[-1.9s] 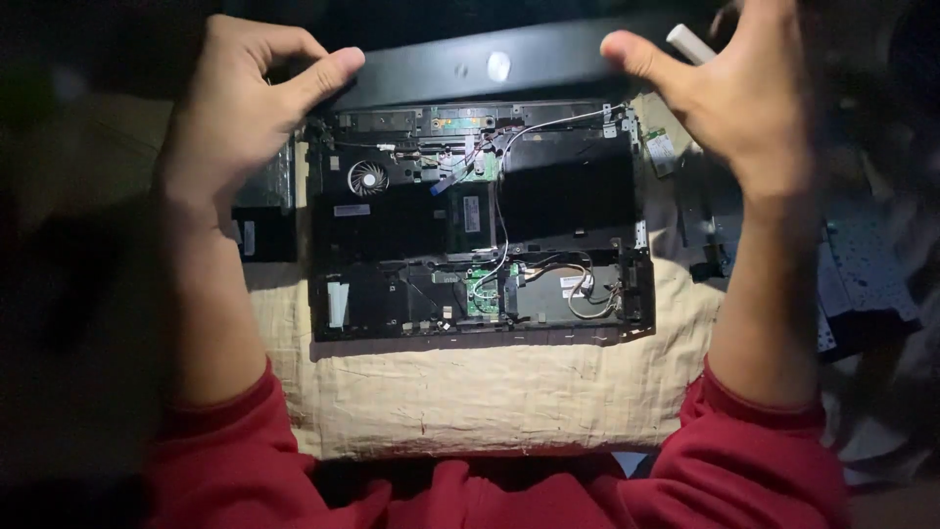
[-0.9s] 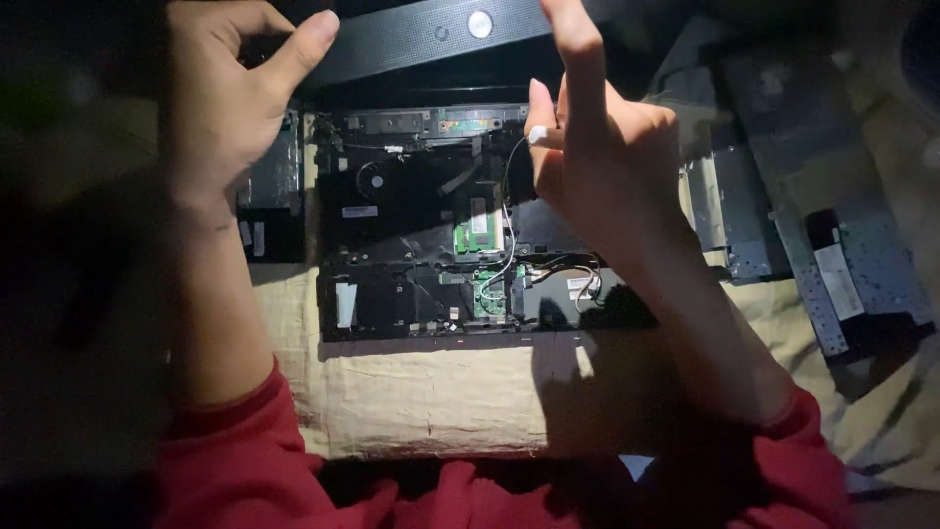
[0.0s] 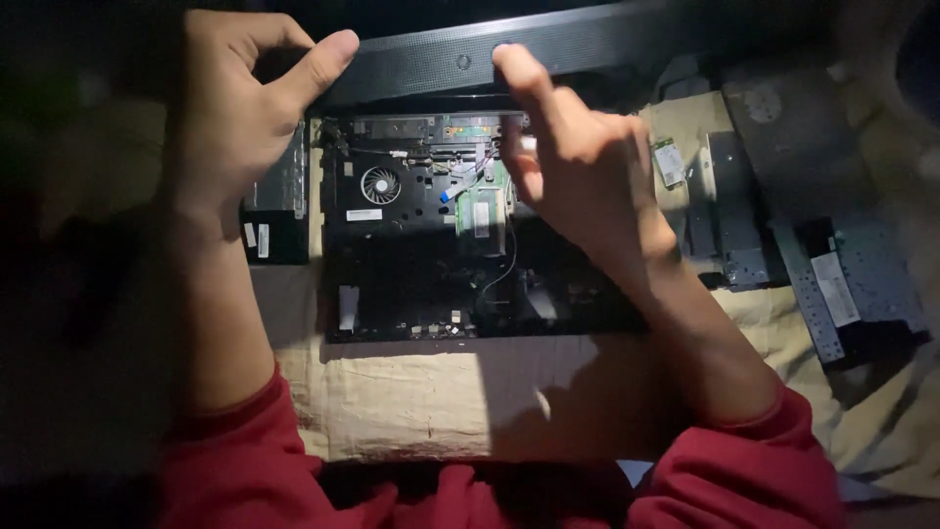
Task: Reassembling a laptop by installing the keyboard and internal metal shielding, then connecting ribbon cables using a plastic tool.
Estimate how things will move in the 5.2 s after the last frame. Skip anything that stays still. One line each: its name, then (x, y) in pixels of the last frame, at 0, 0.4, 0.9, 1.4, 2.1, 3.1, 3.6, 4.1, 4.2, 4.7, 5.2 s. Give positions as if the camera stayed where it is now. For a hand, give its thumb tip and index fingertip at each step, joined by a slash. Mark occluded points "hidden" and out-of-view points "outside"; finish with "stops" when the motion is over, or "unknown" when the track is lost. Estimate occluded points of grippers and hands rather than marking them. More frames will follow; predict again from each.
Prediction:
black power button cover strip: (485, 56) (485, 64) hidden hidden (190, 17) hidden hidden hidden hidden hidden hidden
laptop keyboard with metal back: (815, 213) (815, 213) (815, 213) (815, 213) (815, 213) (815, 213) outside outside (916, 286) (768, 242) (637, 206)
white screwdriver: (527, 144) (537, 151) (632, 211) (654, 223) outside (884, 104) (844, 119) (794, 184) (763, 195) (638, 238) (549, 268)
right hand: (514, 108)/(509, 57) (520, 102)/(517, 71) (611, 116)/(630, 129) (628, 125)/(657, 122) (937, 48)/(913, 112) (730, 165)/(832, 74) (762, 179)/(836, 56) (724, 294)/(744, 80) (692, 329)/(683, 120) (604, 289)/(576, 119) (538, 286)/(486, 140)

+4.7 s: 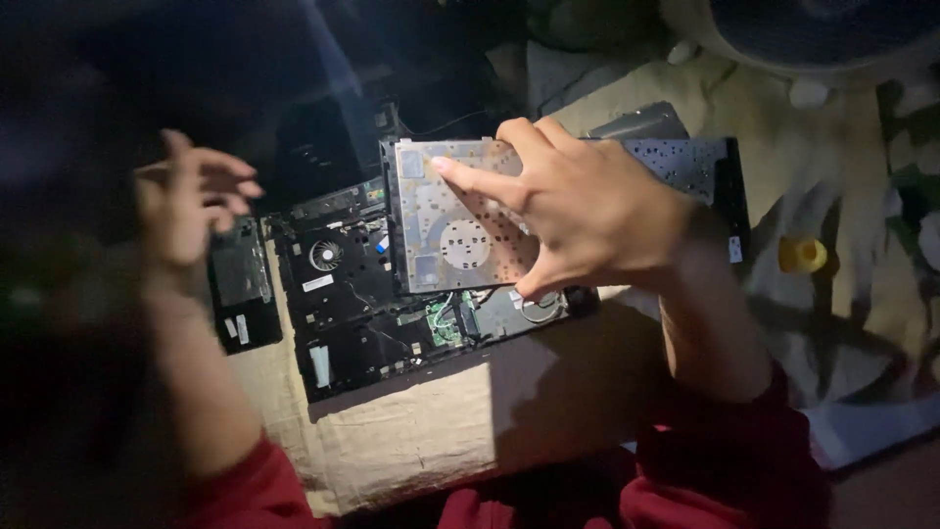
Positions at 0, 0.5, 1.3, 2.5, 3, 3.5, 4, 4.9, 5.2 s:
laptop keyboard with metal back: (566, 213) (514, 216) (476, 213) (431, 225) (435, 216) stops
white screwdriver: (529, 238) (477, 285) (571, 110) (511, 136) (538, 135) (540, 149) (535, 150) (525, 159) (518, 174)
left hand: (184, 138)/(252, 181) (373, 188)/(378, 202) (360, 186)/(360, 198) (299, 219)/(296, 218) (303, 202)/(283, 174) (418, 239)/(385, 244) (415, 241)/(382, 246) (357, 218)/(348, 215) (358, 217)/(351, 215)
right hand: (511, 289)/(435, 160) (475, 303)/(389, 195) (528, 120)/(548, 109) (506, 148)/(504, 155) (513, 144)/(528, 138) (518, 158)/(536, 153) (509, 162)/(535, 152) (517, 168)/(519, 161) (506, 161)/(524, 161)

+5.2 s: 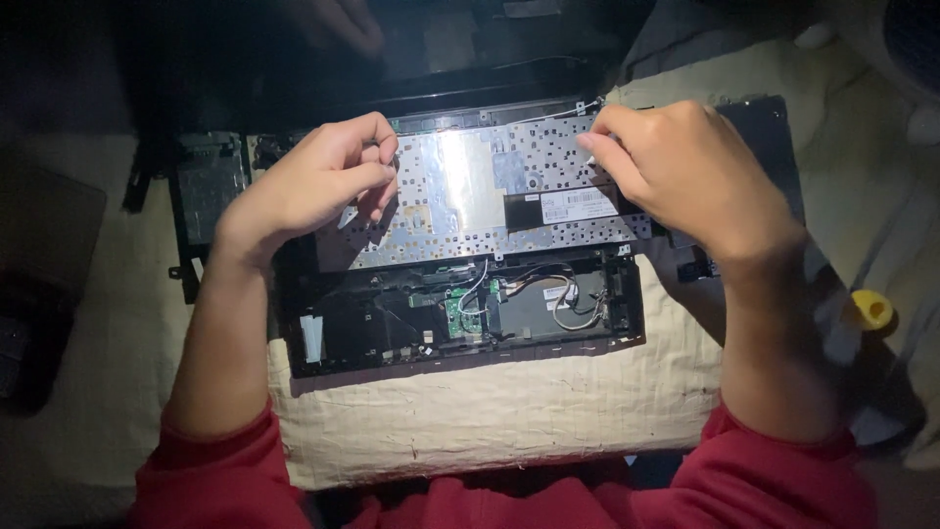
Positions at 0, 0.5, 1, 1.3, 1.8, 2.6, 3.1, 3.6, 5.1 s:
white screwdriver: (595, 160) (604, 157) (600, 158) (597, 159) (611, 148) (614, 154) (615, 151) (610, 146) (615, 153)
left hand: (386, 174)/(378, 172) (386, 174)/(377, 171) (385, 172)/(377, 172) (384, 176)/(376, 172) (384, 175)/(375, 173) (384, 178)/(376, 176) (383, 179)/(375, 181) (284, 152)/(256, 194) (335, 180)/(233, 183)
right hand: (586, 142)/(604, 143) (600, 133)/(611, 128) (593, 140)/(611, 140) (594, 137)/(598, 118) (604, 158)/(597, 132) (603, 153)/(602, 126) (586, 149)/(603, 131) (601, 147)/(591, 109) (620, 154)/(599, 131)

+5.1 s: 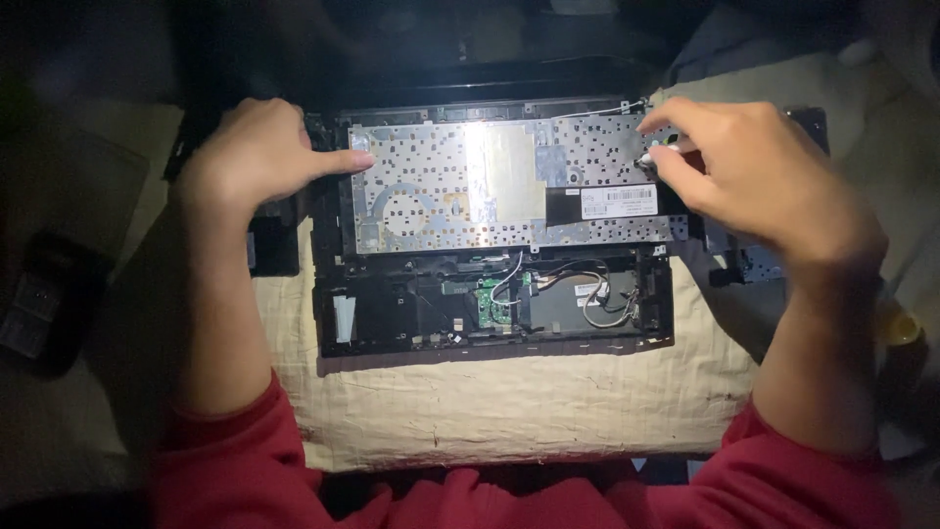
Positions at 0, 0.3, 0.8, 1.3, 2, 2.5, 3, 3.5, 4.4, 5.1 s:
white screwdriver: (661, 153) (688, 139) (568, 154) (495, 209) (484, 214) (480, 206) (494, 212) (614, 151) (583, 173) (585, 180)
left hand: (375, 164)/(279, 159) (375, 164)/(276, 156) (374, 164)/(279, 159) (374, 164)/(279, 164) (377, 160)/(284, 188) (374, 161)/(284, 188) (375, 161)/(282, 181) (377, 161)/(279, 177) (375, 162)/(281, 176) (376, 164)/(284, 170)
right hand: (667, 154)/(645, 131) (678, 144)/(660, 120) (568, 170)/(580, 131) (523, 223)/(528, 224) (507, 226)/(513, 215) (502, 217)/(501, 204) (511, 225)/(521, 216) (620, 145)/(623, 146) (579, 161)/(609, 178) (576, 147)/(586, 136)

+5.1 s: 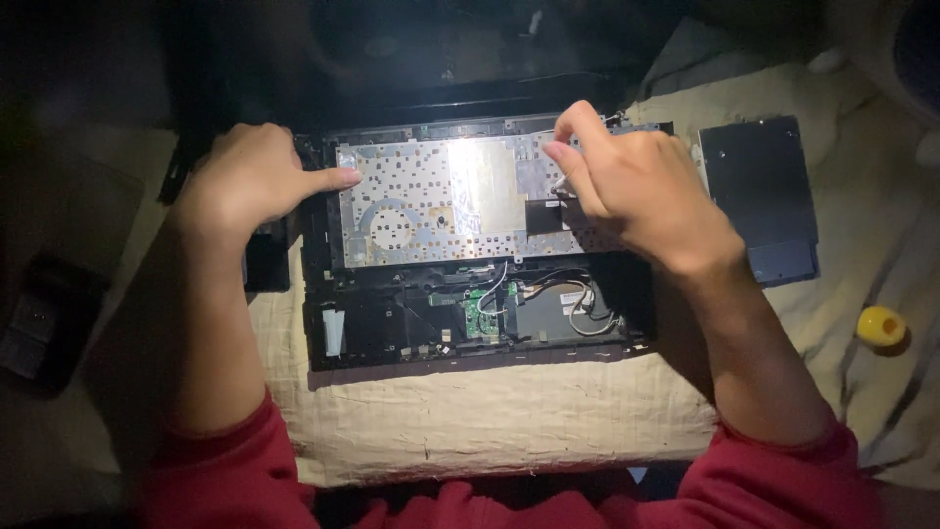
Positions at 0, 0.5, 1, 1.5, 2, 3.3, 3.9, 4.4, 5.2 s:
white screwdriver: (564, 188) (571, 180) (566, 183) (559, 185) (556, 184) (560, 183) (561, 151) (460, 196) (463, 211)
left hand: (365, 178)/(273, 186) (364, 176)/(273, 187) (364, 176)/(272, 190) (364, 177)/(275, 200) (364, 177)/(271, 188) (366, 175)/(275, 191) (365, 175)/(273, 192) (359, 180)/(293, 187) (431, 225)/(438, 214)
right hand: (554, 156)/(564, 145) (566, 178)/(549, 140) (567, 165)/(556, 139) (562, 159)/(577, 158) (558, 178)/(557, 160) (567, 187)/(552, 158) (563, 176)/(550, 144) (481, 194)/(463, 191) (480, 210)/(468, 209)

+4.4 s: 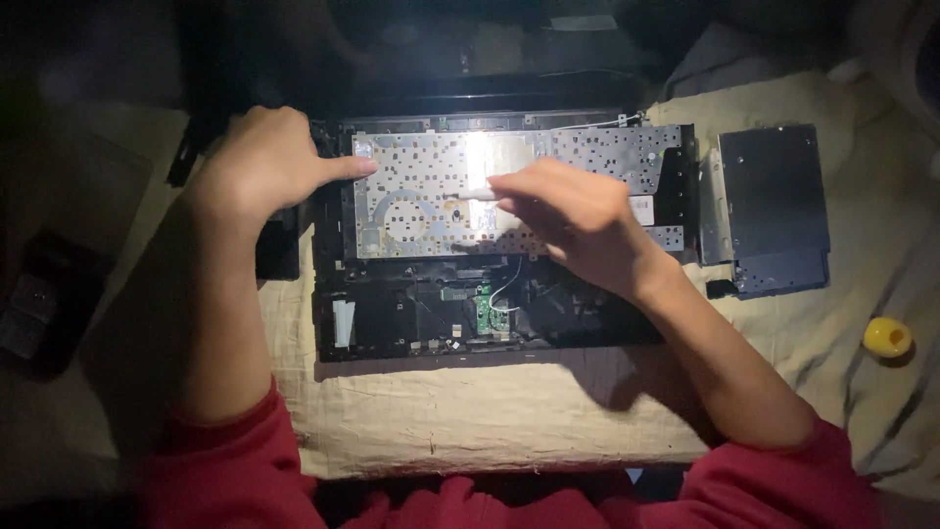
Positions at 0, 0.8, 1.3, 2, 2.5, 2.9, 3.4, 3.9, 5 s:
laptop keyboard with metal back: (523, 191) (523, 191) (523, 191) (521, 191) (525, 191) (486, 215) (287, 299) (103, 291) (273, 257)
white screwdriver: (482, 194) (482, 209) (629, 141) (723, 114) (803, 99) (825, 99) (839, 116) (931, 146) (809, 355)
left hand: (372, 173)/(304, 177) (446, 222)/(454, 211) (422, 211)/(423, 171) (456, 271)/(496, 133) (470, 273)/(488, 167) (443, 300)/(427, 215) (253, 427)/(163, 340) (150, 407)/(35, 366) (390, 232)/(343, 159)
right hand: (503, 192)/(484, 189) (499, 209)/(488, 207) (598, 143)/(597, 161) (705, 111)/(710, 106) (792, 91)/(799, 92) (814, 95)/(819, 81) (820, 113)/(828, 99) (912, 134)/(903, 144) (827, 334)/(794, 345)

